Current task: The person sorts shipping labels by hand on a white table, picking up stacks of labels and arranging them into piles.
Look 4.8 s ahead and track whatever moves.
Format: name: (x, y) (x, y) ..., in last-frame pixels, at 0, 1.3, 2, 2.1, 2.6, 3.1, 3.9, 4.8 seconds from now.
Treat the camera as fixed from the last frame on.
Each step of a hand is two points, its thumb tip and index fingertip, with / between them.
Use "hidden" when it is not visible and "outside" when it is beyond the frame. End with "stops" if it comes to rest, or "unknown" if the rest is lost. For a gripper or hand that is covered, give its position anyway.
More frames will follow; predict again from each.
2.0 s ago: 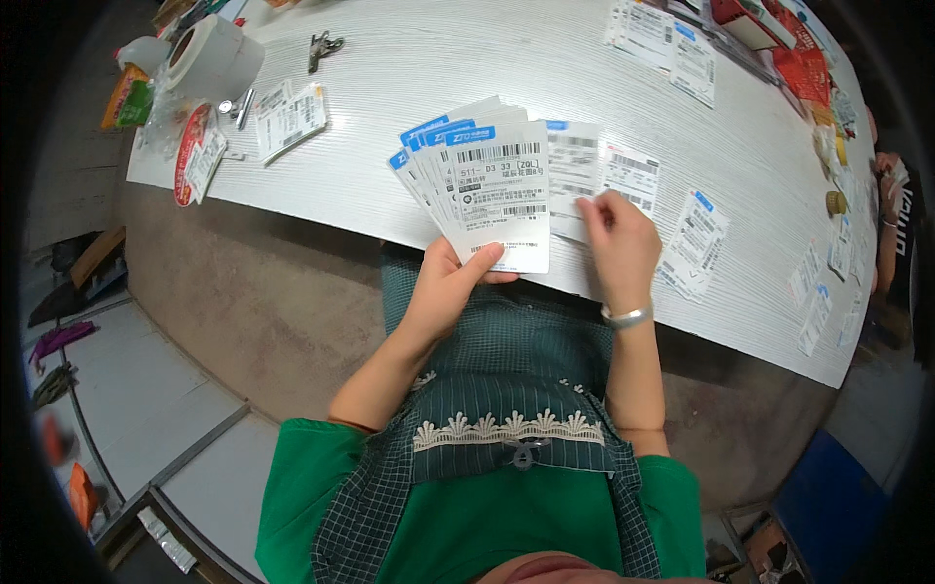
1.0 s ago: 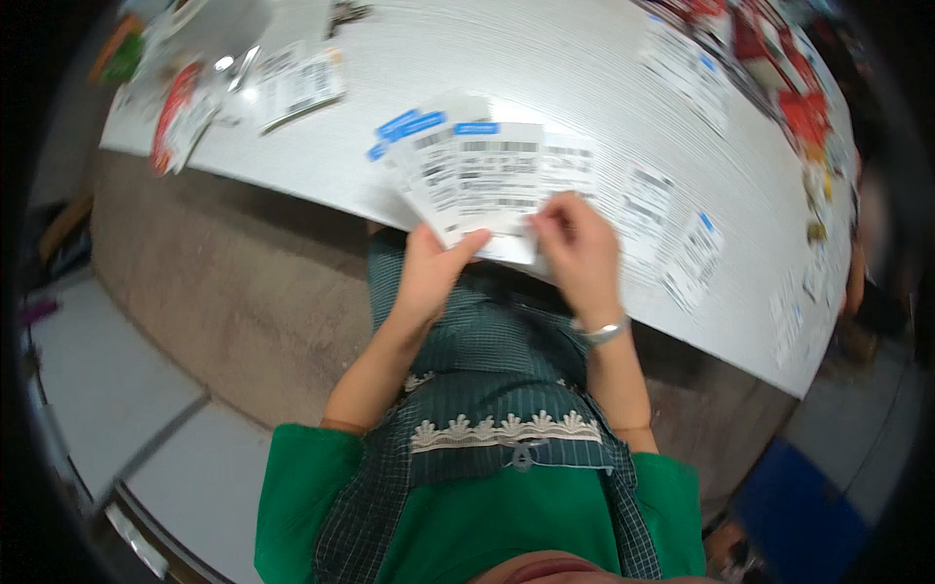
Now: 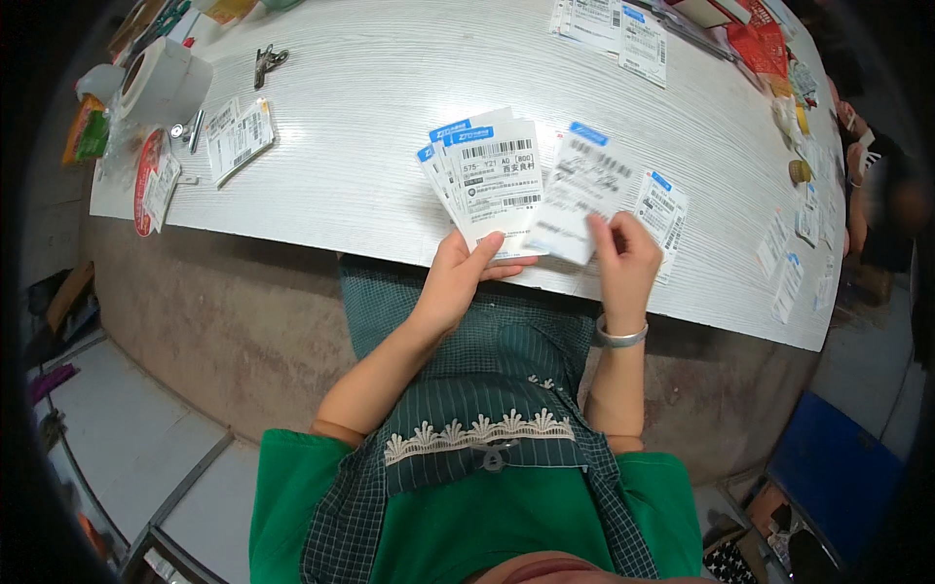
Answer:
fanned stack of shipping labels: (486, 182) (487, 172) (476, 174) (487, 173) (490, 169) (480, 176) (562, 181) hidden
left hand: (506, 238)/(510, 220) (507, 225)/(515, 212) (509, 231)/(512, 213) (507, 227)/(511, 210) (496, 218)/(505, 205) (506, 228)/(511, 212) (494, 245)/(494, 221) (489, 162)/(485, 151)
right hand: (588, 219)/(605, 237) (599, 203)/(615, 218) (563, 215)/(582, 229) (592, 204)/(609, 219) (603, 204)/(620, 221) (595, 209)/(604, 225) (582, 218)/(594, 231) (518, 223)/(533, 192)

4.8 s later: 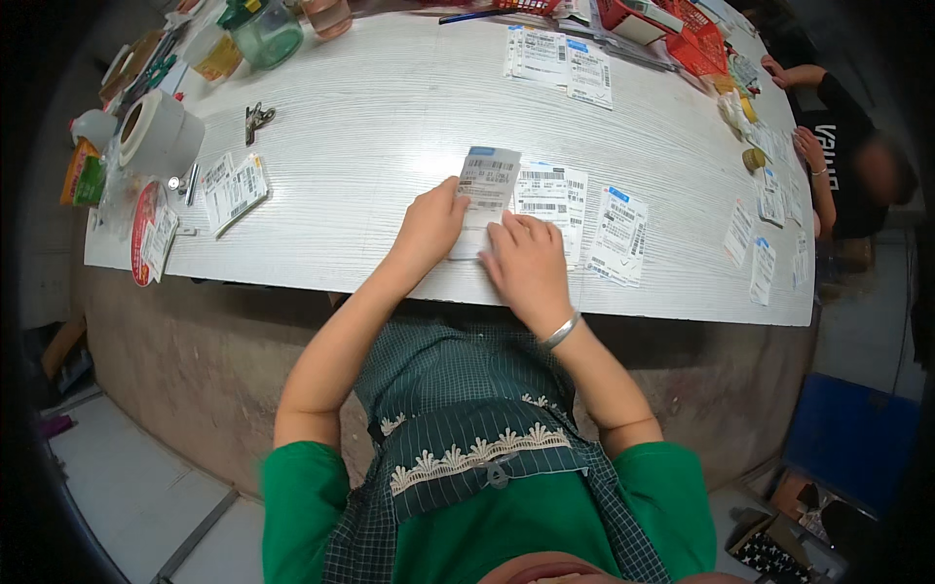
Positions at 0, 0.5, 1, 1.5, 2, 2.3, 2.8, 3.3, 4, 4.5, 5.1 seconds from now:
pile of blue-and-white shipping labels: (486, 194) (414, 206) (431, 171) (451, 202) (459, 193) (467, 205) (441, 193) (228, 189) stops
small pile of shipping labels: (554, 201) (538, 250) (489, 213) (512, 214) (507, 216) hidden hidden hidden hidden hidden hidden
small pile of shipping labels: (618, 234) (618, 234) (618, 234) (618, 234) (581, 260) hidden hidden hidden hidden hidden hidden
left hand: (462, 201)/(457, 191) (397, 209)/(403, 198) (428, 207)/(425, 184) (445, 226)/(439, 200) (451, 217)/(449, 194) (447, 223)/(450, 194) (419, 213)/(411, 192) (214, 204)/(212, 191) (227, 217)/(202, 213) (375, 247)/(363, 217) (377, 248)/(369, 220)
right hand: (493, 252)/(503, 222) (548, 232)/(559, 203) (532, 212)/(533, 203) (564, 219)/(575, 184) (597, 236)/(602, 228) (510, 212)/(514, 182) (465, 200)/(465, 192) (424, 208)/(425, 201) (548, 207)/(548, 199) (570, 54)/(571, 47) (595, 87)/(601, 68)

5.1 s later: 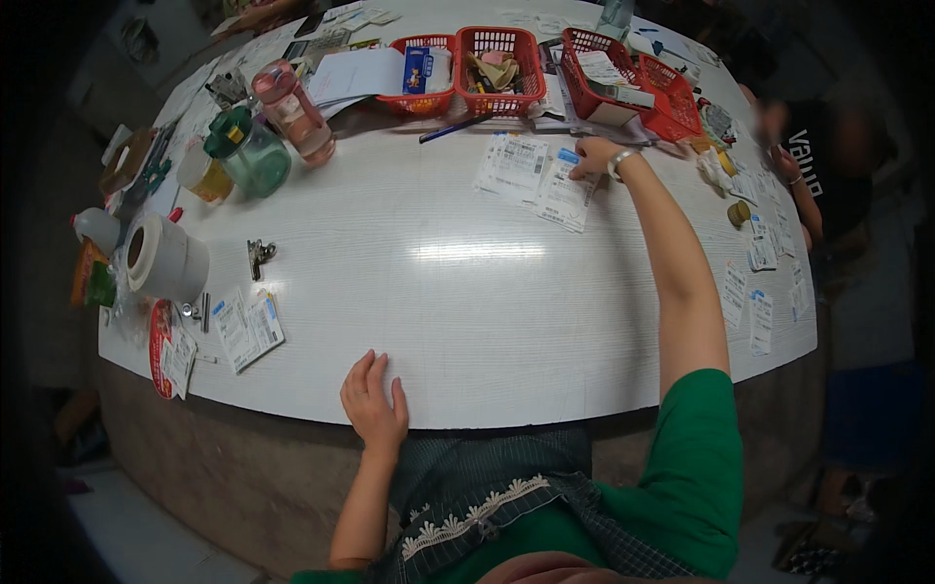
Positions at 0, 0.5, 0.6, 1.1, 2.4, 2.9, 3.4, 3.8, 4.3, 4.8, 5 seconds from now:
stack of blue-and-white shipping labels: (567, 190) (502, 390) (500, 397) (463, 367) (458, 368) (443, 365) (408, 366) (396, 370) (348, 397) (361, 382) (390, 377)
blue-and-white shipping label: hidden hidden hidden (501, 385) (557, 345) (545, 356) stops
left hand: (392, 382)/(381, 359) (494, 415)/(502, 397) (498, 417)/(512, 411) (491, 407)/(491, 388) (485, 402)/(487, 382) (467, 399)/(467, 381) (448, 397)/(445, 377) (434, 396)/(437, 379) (406, 417)/(397, 396) (397, 408)/(407, 389) (421, 402)/(427, 385)
right hand: (574, 180)/(577, 156) (515, 367)/(507, 351) (511, 359)/(505, 342) (523, 396)/(537, 399) (572, 358)/(585, 370) (526, 358)/(548, 366) (513, 351)/(534, 356) (509, 350)/(521, 356) (430, 392)/(449, 389) (542, 332)/(549, 345) (531, 344)/(545, 352)

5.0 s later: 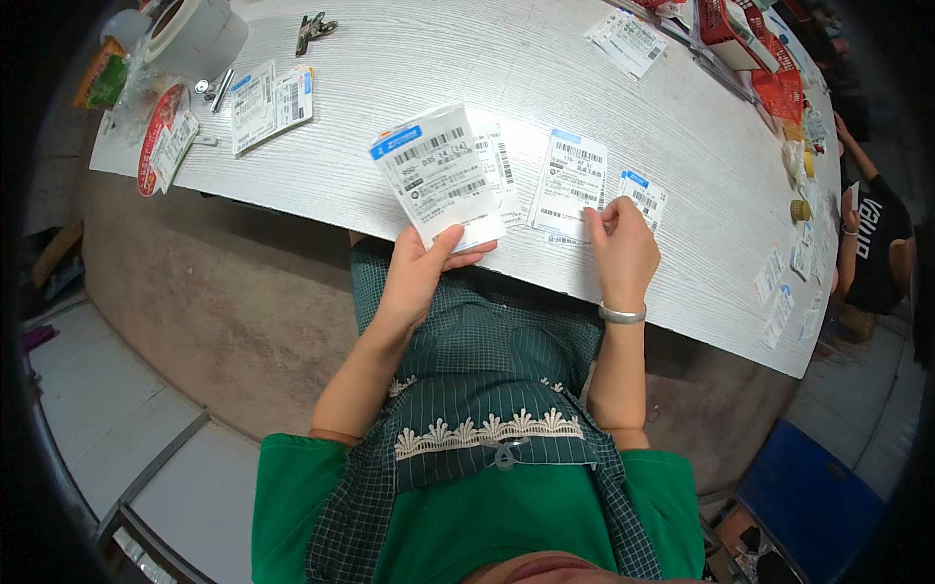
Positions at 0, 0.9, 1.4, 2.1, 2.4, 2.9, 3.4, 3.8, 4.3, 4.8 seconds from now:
stack of blue-and-white shipping labels: (438, 177) (449, 181) (487, 181) (559, 199) (553, 199) (546, 190) (552, 196) (568, 209) (585, 232) (628, 228)
orange-marked shipping label: hidden hidden hidden hidden hidden (553, 182) (619, 222) (692, 253) (730, 281) (737, 296)
left hand: (458, 224)/(466, 210) (463, 225)/(475, 211) (496, 231)/(504, 221) (564, 246)/(564, 233) (564, 253)/(562, 238) (565, 248)/(566, 235) (570, 256)/(572, 243) (571, 259)/(573, 246) (579, 272)/(577, 271) (593, 274)/(590, 271)
right hand: (592, 211)/(604, 225) (674, 221)/(669, 241) (710, 269)/(702, 282) (643, 247)/(648, 261) (612, 252)/(621, 260) (615, 249)/(627, 264) (636, 252)/(638, 262) (699, 279)/(698, 289) (731, 300)/(726, 288) (734, 316)/(733, 306)

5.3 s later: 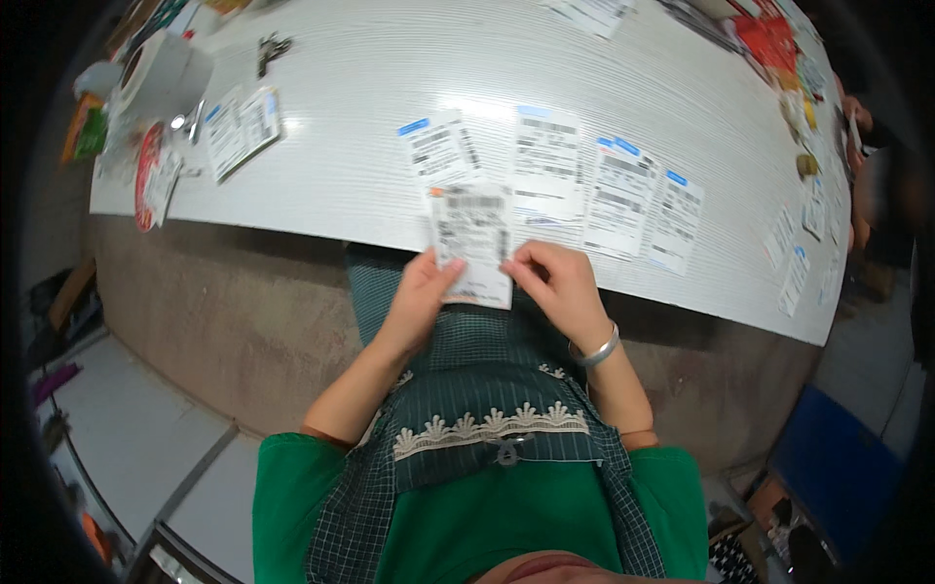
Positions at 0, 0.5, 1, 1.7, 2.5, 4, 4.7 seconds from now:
orange-marked shipping label: (472, 244) (327, 213) (380, 157) (388, 146) hidden hidden hidden
blue-and-white shipping label: (441, 150) (452, 177) (435, 195) (453, 174) (512, 169) hidden hidden
small pile of shipping labels: (548, 165) (548, 165) (548, 165) (535, 201) (450, 119) (450, 161) (458, 185)
small pile of shipping labels: (621, 199) (621, 199) (621, 199) (621, 199) (599, 206) hidden hidden
left hand: (452, 257)/(465, 243) (314, 231)/(333, 210) (376, 200)/(395, 178) (382, 181)/(395, 166) (436, 155)/(448, 143) (428, 176)/(437, 151) (446, 188)/(443, 169)
right hand: (510, 262)/(521, 265) (469, 151)/(470, 124) (489, 162)/(492, 158) (563, 158)/(567, 157) (617, 189)/(626, 171) (511, 177)/(504, 119) (501, 187)/(506, 162)

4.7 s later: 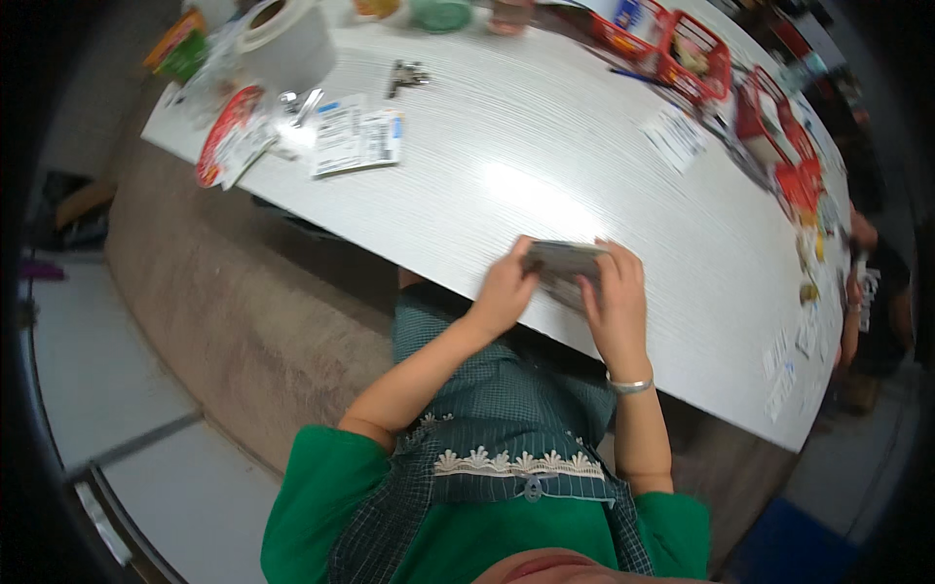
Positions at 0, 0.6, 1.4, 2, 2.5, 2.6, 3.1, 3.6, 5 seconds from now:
pile of blue-and-white shipping labels: (355, 137) (355, 137) (355, 137) (352, 134) (329, 111) hidden hidden hidden hidden
stack of white shipping labels: (673, 139) (673, 139) (673, 139) (673, 139) (673, 139) (673, 139) (673, 139) (673, 139) (651, 139)
small pile of shipping labels: (564, 269) (422, 224) (361, 227) (229, 267) (333, 142) (344, 129) (353, 137) (367, 130) (367, 130)
left hand: (534, 265)/(537, 248) (413, 245)/(408, 219) (369, 245)/(395, 229) (252, 292)/(266, 281) (310, 156)/(320, 152) (322, 143)/(328, 148) (321, 146)/(309, 145) (458, 226)/(461, 209) (470, 234)/(474, 220)
right hand: (583, 278)/(594, 259) (507, 218)/(513, 198) (419, 262)/(400, 252) (397, 140)/(395, 145) (472, 216)/(478, 193) (497, 235)/(500, 213) (562, 286)/(562, 263) (865, 450)/(789, 496) (666, 142)/(681, 129)

